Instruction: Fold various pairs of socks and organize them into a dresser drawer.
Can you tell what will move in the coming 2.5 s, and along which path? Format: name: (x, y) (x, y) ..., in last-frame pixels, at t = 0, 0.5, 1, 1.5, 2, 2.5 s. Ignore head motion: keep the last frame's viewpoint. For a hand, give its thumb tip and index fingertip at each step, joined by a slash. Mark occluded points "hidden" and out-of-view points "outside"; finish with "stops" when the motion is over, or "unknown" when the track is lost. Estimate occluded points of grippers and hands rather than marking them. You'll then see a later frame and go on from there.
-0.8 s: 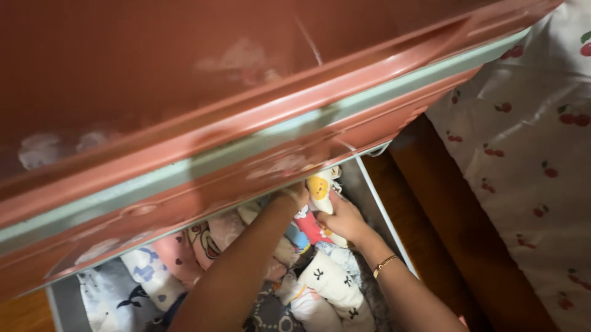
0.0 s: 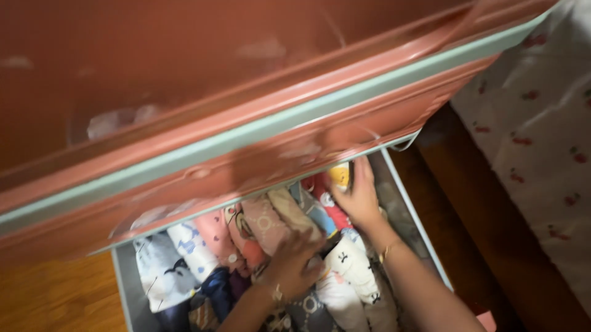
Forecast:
white socks with yellow bear print: (344, 184) (369, 185) (369, 185) hidden hidden hidden
pink plastic dresser drawer: (277, 267) (277, 267) (308, 262) (297, 220) (282, 201) (280, 183)
right hand: (329, 181)/(349, 151) (331, 255)/(331, 223) outside/(363, 330) (385, 208)/(348, 212) (363, 176)/(337, 188) (331, 173)/(318, 180)

